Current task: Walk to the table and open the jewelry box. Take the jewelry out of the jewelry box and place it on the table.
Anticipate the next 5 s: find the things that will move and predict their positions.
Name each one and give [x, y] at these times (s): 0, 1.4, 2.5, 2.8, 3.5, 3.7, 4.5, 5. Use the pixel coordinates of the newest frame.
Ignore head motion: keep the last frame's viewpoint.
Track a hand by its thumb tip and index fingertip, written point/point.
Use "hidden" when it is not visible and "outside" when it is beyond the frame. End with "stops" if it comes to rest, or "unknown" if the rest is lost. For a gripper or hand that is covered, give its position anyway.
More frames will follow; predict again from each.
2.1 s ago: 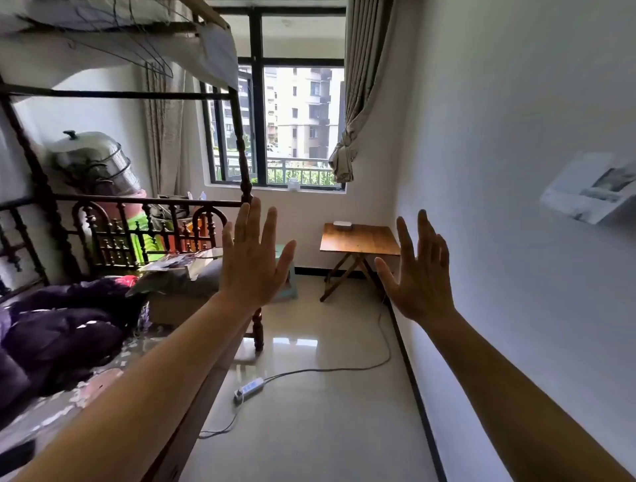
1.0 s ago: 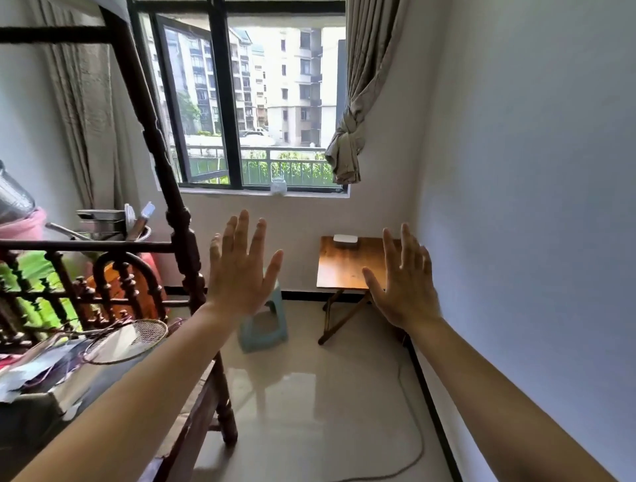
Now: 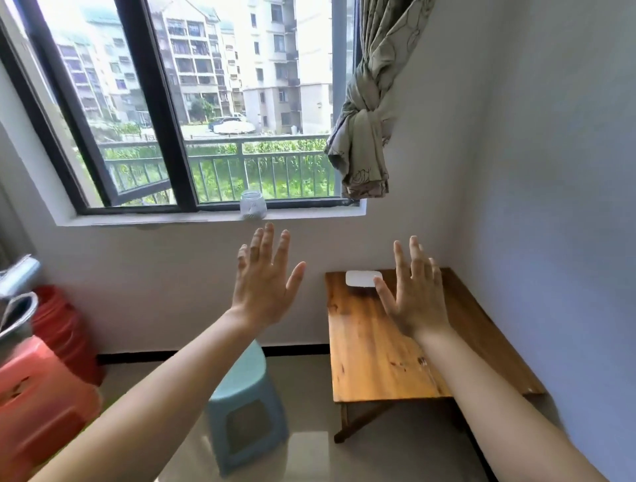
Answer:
clear plastic jewelry box with white lid: [364, 280] [364, 280] [363, 280] [360, 284] [356, 317] [356, 314] [354, 310] [361, 316]
left hand: [302, 264]/[283, 234] [381, 253]/[382, 252] [356, 271]/[356, 264] [353, 273]/[356, 267] [363, 304]/[371, 301] [357, 299]/[367, 297] [361, 285]/[364, 291] [371, 296]/[375, 295]
right hand: [377, 278]/[398, 244] [404, 261]/[423, 260] [377, 280]/[387, 283] [369, 286]/[383, 289] [348, 318]/[364, 325] [346, 319]/[365, 325] [345, 319]/[369, 332] [346, 319]/[369, 333]

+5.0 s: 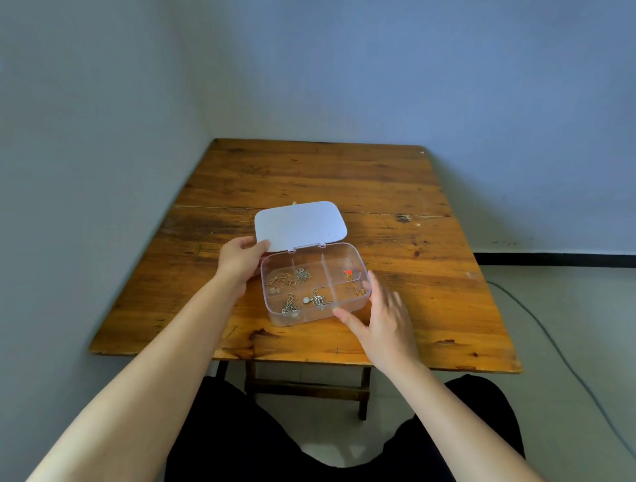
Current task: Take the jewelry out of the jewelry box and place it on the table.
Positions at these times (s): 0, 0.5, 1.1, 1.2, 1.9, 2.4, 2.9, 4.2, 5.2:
silver chain necklace with round pendant: [289, 306] [289, 306] [290, 302] [290, 302] [325, 214] [442, 249] [421, 323] hidden hidden
silver chain necklace with small disc pendant: [316, 299] [316, 299] [310, 299] [311, 299] [410, 211] [512, 250] [467, 320] stops
small bunched silver necklace with gem: [302, 274] [302, 274] [302, 274] [302, 274] [302, 274] [302, 274] [302, 274] [300, 266] [324, 248]
left hand: [267, 243]/[256, 239] [283, 300]/[285, 296] [284, 296]/[285, 294] [284, 294]/[286, 294] [321, 187]/[325, 191] [444, 230]/[447, 235] [416, 295]/[418, 302] [269, 271]/[274, 276] [269, 269]/[278, 267]
right hand: [337, 306]/[372, 268] [328, 272]/[319, 264] [316, 293]/[309, 292] [315, 294]/[312, 294] [429, 182]/[425, 182] [530, 222]/[526, 223] [475, 307]/[467, 307] [318, 262]/[313, 267] [328, 241]/[323, 242]

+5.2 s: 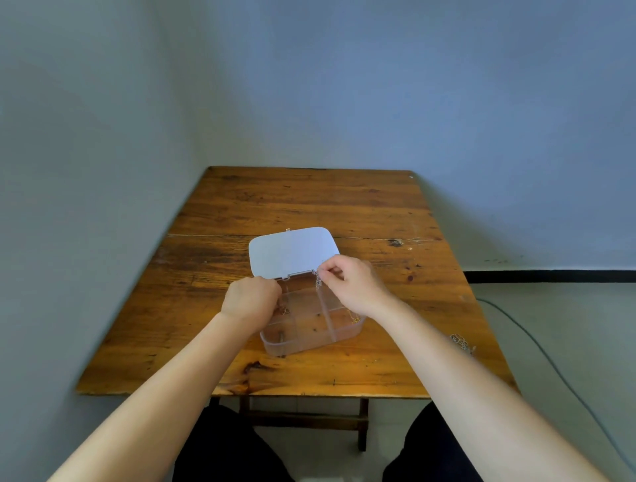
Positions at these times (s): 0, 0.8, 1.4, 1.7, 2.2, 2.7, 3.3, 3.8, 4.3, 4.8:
thin rose-gold necklace with flower pendant: [280, 305] [315, 262] [414, 251] [389, 303] stops
small bunched silver necklace with gem: [319, 277] [408, 230] [452, 263] [437, 303] [429, 306] stops
gold necklace with red pendant: [347, 304] [347, 304] [347, 304] [347, 304] [347, 304] [346, 300] [349, 311] [374, 252] [432, 254] [412, 270]
left hand: [264, 298]/[273, 296] [332, 184]/[336, 178] [412, 193]/[420, 191] [403, 278]/[408, 274] [338, 273]/[344, 270] [297, 299]/[303, 295] [297, 298]/[303, 298] [302, 299]/[306, 300] [384, 287]/[378, 278] [380, 291]/[376, 289]
right hand: [322, 269]/[317, 270] [418, 217]/[410, 215] [454, 252]/[448, 252] [442, 290]/[435, 285] [424, 281]/[416, 275] [355, 300]/[332, 284] [338, 296]/[336, 297] [397, 227]/[389, 226] [442, 220]/[437, 219] [440, 279]/[430, 270]

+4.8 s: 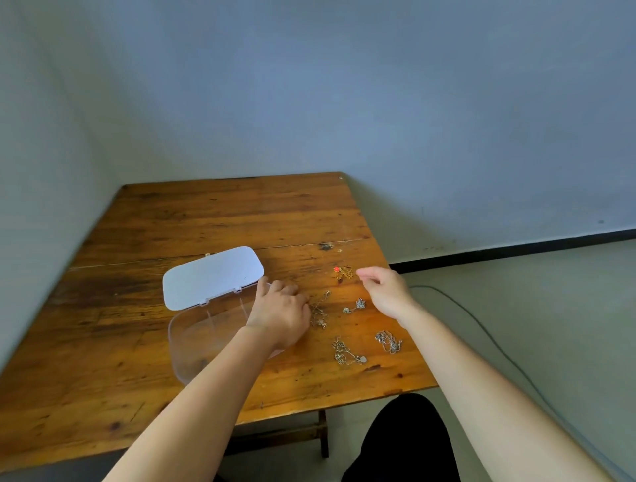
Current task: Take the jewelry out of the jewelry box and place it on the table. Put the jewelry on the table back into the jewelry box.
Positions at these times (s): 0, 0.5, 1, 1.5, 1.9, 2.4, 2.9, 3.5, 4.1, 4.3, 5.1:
silver chain necklace with round pendant: [345, 353] [345, 353] [348, 354] [339, 351] [324, 348] [206, 296] [187, 307] [199, 336] stops
silver chain necklace with small disc pendant: [389, 342] [389, 342] [385, 341] [385, 340] [388, 341] [321, 288] [244, 284] [255, 320] [246, 330] [261, 319] [261, 319]
left hand: [308, 299]/[307, 296] [346, 331]/[337, 313] [350, 361]/[343, 343] [329, 350]/[332, 343] [319, 339]/[325, 344] [190, 281]/[205, 282] [169, 295]/[179, 294] [175, 308]/[177, 299] [177, 313]/[177, 303] [179, 312]/[180, 303] [325, 314]/[315, 291]
right hand: [366, 277]/[357, 270] [396, 335]/[396, 322] [394, 345]/[392, 329] [395, 339]/[391, 333] [397, 332]/[391, 333] [342, 253]/[331, 252] [269, 235]/[260, 236] [263, 288]/[254, 283] [250, 318]/[243, 310] [254, 286]/[248, 278] [358, 309]/[363, 286]

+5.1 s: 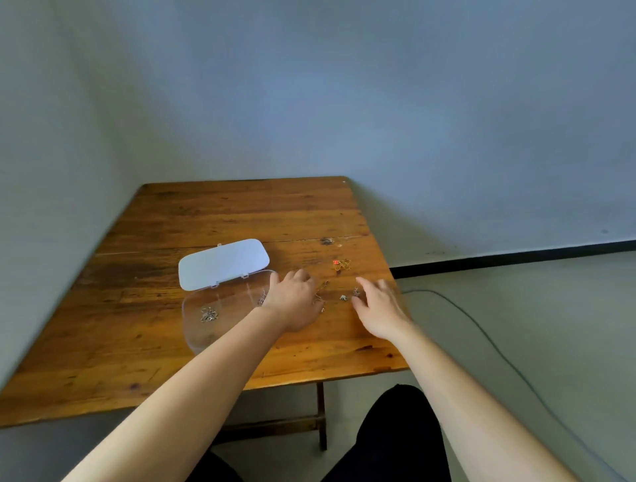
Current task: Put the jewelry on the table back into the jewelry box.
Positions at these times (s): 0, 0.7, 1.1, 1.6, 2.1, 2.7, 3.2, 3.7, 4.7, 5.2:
clear plastic jewelry box with white lid: [231, 305] [231, 305] [231, 305] [231, 305] [231, 305] [231, 305] [231, 305] [237, 311] [245, 319] [241, 320]
thin rose-gold necklace with flower pendant: [321, 298] [319, 295] [309, 287] [211, 251] [190, 265] [190, 280] [195, 334] [208, 339] [228, 346] [228, 346]
small bunched silver necklace with gem: [352, 294] [357, 299] [363, 281] [288, 238] [238, 302] hidden hidden [236, 303] stops
gold necklace with red pendant: [339, 264] [339, 264] [339, 264] [339, 264] [339, 264] [339, 264] [339, 264] [339, 264] [323, 235] [316, 222]
left hand: [323, 299]/[314, 279] [320, 300]/[317, 302] [298, 260]/[301, 265] [187, 182]/[192, 184] [162, 206]/[162, 202] [171, 224]/[173, 220] [175, 278]/[175, 273] [219, 331]/[217, 327] [290, 271]/[294, 264] [293, 274]/[294, 264]
right hand: [353, 296]/[359, 277] [363, 292]/[364, 291] [374, 265]/[369, 265] [301, 220]/[296, 221] [244, 281]/[238, 289] [197, 321]/[196, 318] [211, 329]/[202, 320] [274, 301]/[264, 293] [332, 253]/[336, 256] [323, 216]/[322, 218]

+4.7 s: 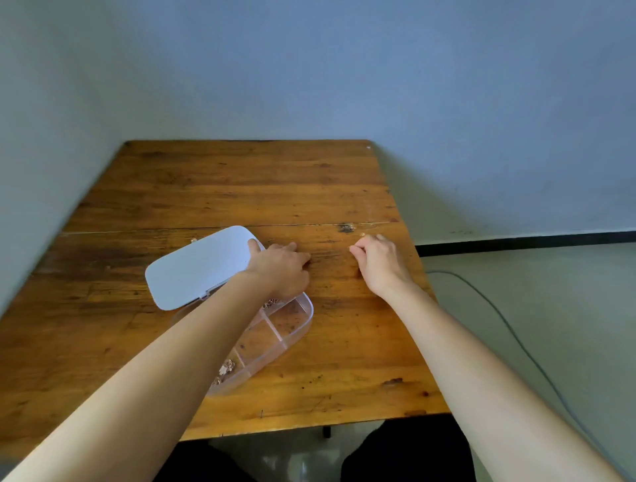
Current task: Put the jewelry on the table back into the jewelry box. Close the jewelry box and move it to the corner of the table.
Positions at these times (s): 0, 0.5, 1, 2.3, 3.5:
clear plastic jewelry box with white lid: [242, 326] [237, 329] [242, 326] [234, 328] [95, 278]
gold necklace with red pendant: [343, 221] [335, 203] [332, 210] [328, 225] [328, 225]
left hand: [300, 268]/[305, 256] [303, 272]/[305, 256] [291, 257]/[290, 243] [126, 307]/[164, 294] [128, 299]/[102, 273]
right hand: [353, 245]/[357, 249] [344, 196]/[342, 197] [330, 230]/[326, 219] [317, 277]/[298, 276] [256, 334]/[273, 296]

